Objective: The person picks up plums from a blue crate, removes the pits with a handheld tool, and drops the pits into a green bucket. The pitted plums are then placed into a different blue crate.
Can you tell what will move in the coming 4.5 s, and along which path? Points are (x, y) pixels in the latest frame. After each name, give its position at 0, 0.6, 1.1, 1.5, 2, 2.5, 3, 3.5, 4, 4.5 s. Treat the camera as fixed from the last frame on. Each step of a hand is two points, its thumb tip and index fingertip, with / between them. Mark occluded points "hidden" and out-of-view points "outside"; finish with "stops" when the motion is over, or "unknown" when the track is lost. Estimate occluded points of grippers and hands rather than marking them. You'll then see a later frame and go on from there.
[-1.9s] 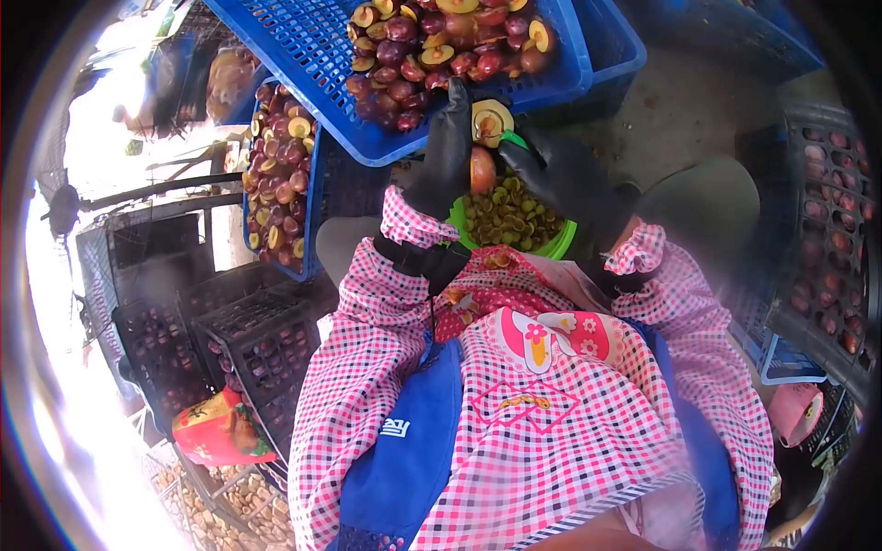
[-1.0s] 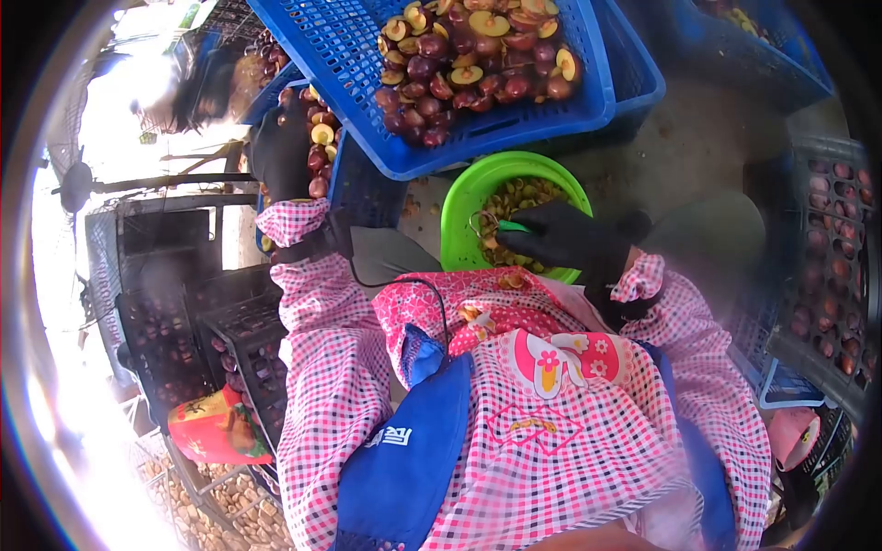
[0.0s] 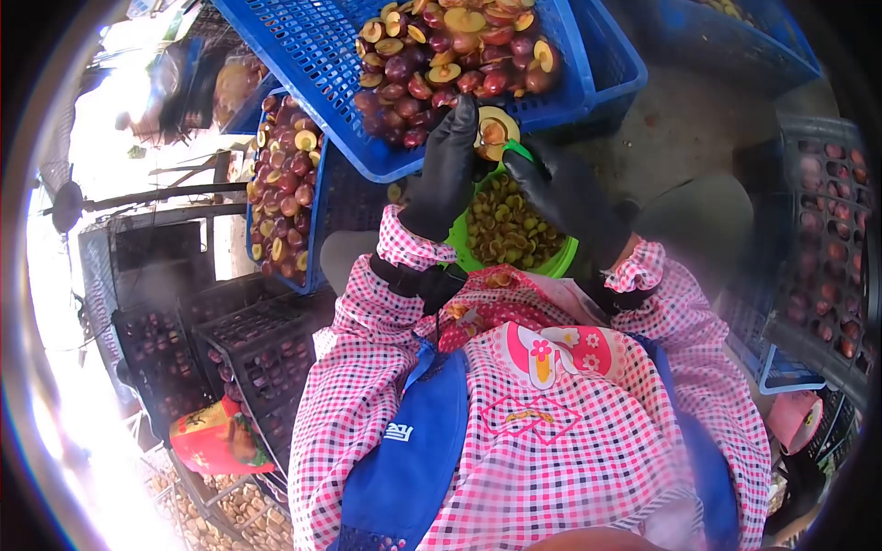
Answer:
green-handled pitting tool: (511, 146) (510, 199) (502, 178) (514, 151) (507, 167) (514, 198) (488, 220) (504, 146) (511, 149) (502, 168)
plum half: hidden hidden hidden hidden hidden hidden hidden (424, 82) (479, 134) (480, 153)
left hand: (463, 99)/(501, 116) (446, 82)/(487, 87) (454, 82)/(441, 56) (453, 117)/(493, 127) (459, 116)/(498, 145) (463, 112)/(507, 148) (292, 101)/(269, 99) (410, 72)/(429, 80) (493, 147)/(488, 110) (439, 122)/(481, 122)
right hand: (509, 162)/(518, 157) (512, 191)/(504, 232) (495, 194)/(493, 180) (512, 167)/(518, 153) (504, 185)/(515, 176) (512, 182)/(525, 230) (487, 240)/(497, 233) (499, 177)/(503, 161) (506, 169)/(517, 159) (495, 183)/(507, 178)

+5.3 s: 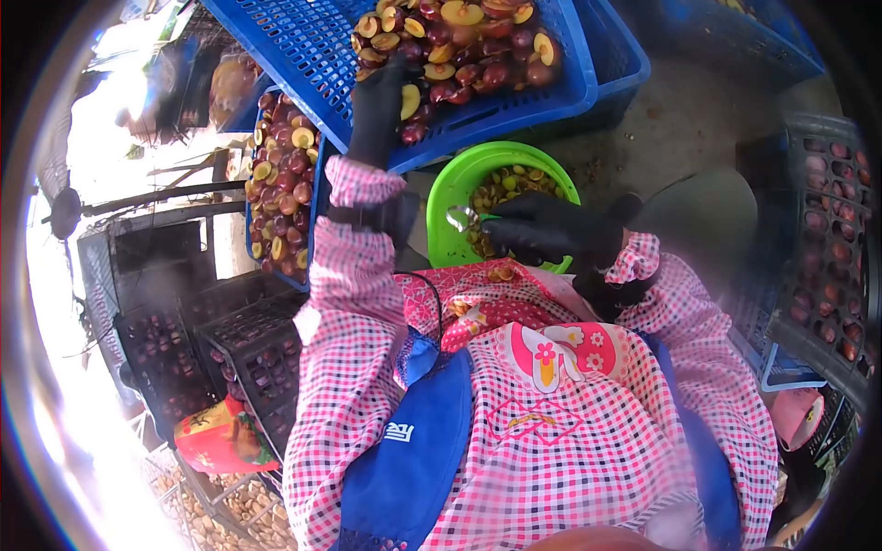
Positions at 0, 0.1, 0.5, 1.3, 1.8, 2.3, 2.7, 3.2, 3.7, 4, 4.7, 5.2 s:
green-handled pitting tool: (478, 218) (482, 206) (519, 127) (508, 154) (504, 169) (511, 202) (480, 203) (500, 158) (517, 138) (503, 163) (509, 195) (496, 180)
pair of plum halves: (409, 102) (416, 101) (447, 98) (484, 158) (486, 169) (451, 143) hidden hidden hidden hidden hidden hidden
plum half: hidden hidden hidden hidden hidden hidden hidden hidden (467, 113) (475, 148) (489, 151) hidden
left hand: (403, 66)/(418, 68) (440, 80)/(439, 75) (451, 97)/(453, 71) (450, 124)/(493, 131) (454, 116)/(498, 147) (403, 116)/(424, 129) (321, 56)/(307, 50) (392, 48)/(372, 38) (451, 107)/(467, 95) (444, 123)/(485, 131) (449, 123)/(511, 143) (463, 8)/(434, 6)
right hand: (485, 232)/(496, 244) (486, 225)/(489, 224) (515, 149)/(517, 153) (506, 172)/(520, 162) (502, 180)/(512, 189) (508, 187)/(511, 229) (482, 226)/(483, 234) (497, 183)/(495, 192) (518, 156)/(516, 155) (500, 181)/(514, 174) (503, 176)/(513, 220) (497, 203)/(496, 215)

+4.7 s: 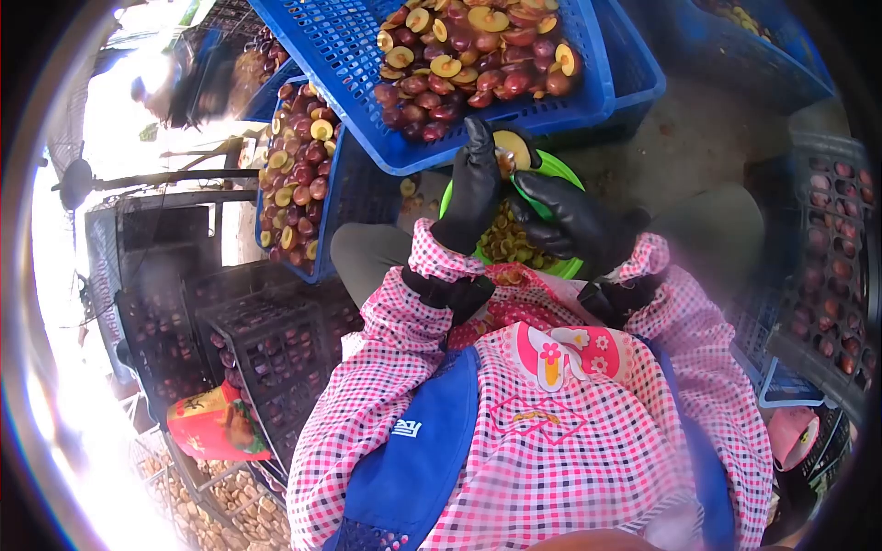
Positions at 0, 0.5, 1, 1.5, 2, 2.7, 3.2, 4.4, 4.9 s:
green-handled pitting tool: (526, 196) (514, 181) (553, 120) (524, 174) (525, 176) (506, 204) (518, 171) (528, 193) (500, 214)
pair of plum halves: hidden hidden (501, 94) (499, 171) (506, 173) (305, 135) hidden hidden hidden
left hand: (474, 121)/(531, 146) (490, 13)/(462, 10) (491, 78)/(504, 71) (463, 142)/(509, 157) (476, 136)/(517, 147) (289, 122)/(301, 124) (453, 74)/(451, 47) (478, 127)/(524, 145) (504, 70)/(507, 61)
right hand: (522, 177)/(528, 220) (515, 202)/(512, 214) (544, 139)/(534, 142) (523, 187)/(538, 181) (521, 182)/(523, 187) (510, 225)/(507, 223) (511, 194)/(505, 189) (522, 174)/(521, 199) (508, 231)/(510, 239)

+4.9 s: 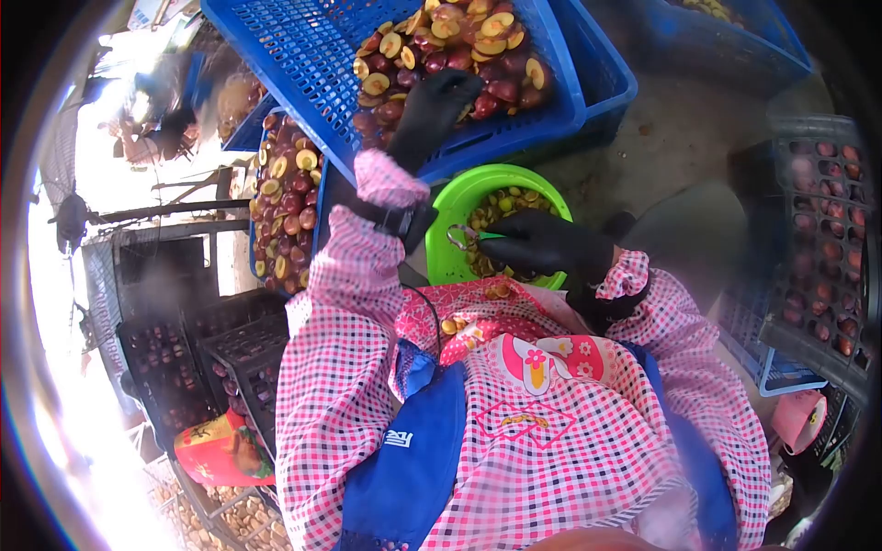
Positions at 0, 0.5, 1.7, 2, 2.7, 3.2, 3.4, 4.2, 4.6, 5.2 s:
green-handled pitting tool: (478, 236) (524, 147) (502, 207) (499, 224) (497, 203) (482, 183) (490, 226) hidden hidden (470, 247)
pair of plum halves: hidden (481, 146) (478, 192) (470, 197) hidden hidden hidden hidden hidden hidden
left hand: (472, 93)/(476, 82) (475, 127)/(497, 128) (453, 161)/(491, 173) (452, 170)/(481, 189) (417, 194)/(404, 199) (222, 149)/(210, 151) (246, 179)/(236, 171) (420, 207)/(414, 194) (416, 173)/(406, 161) (295, 192)/(281, 183)
right hand: (486, 252)/(491, 258) (524, 164)/(524, 153) (499, 198)/(506, 236) (489, 206)/(496, 244) (497, 191)/(492, 224) (493, 194)/(487, 218) (493, 237)/(498, 220) (501, 229)/(495, 225) (497, 226)/(494, 224) (476, 231)/(472, 233)

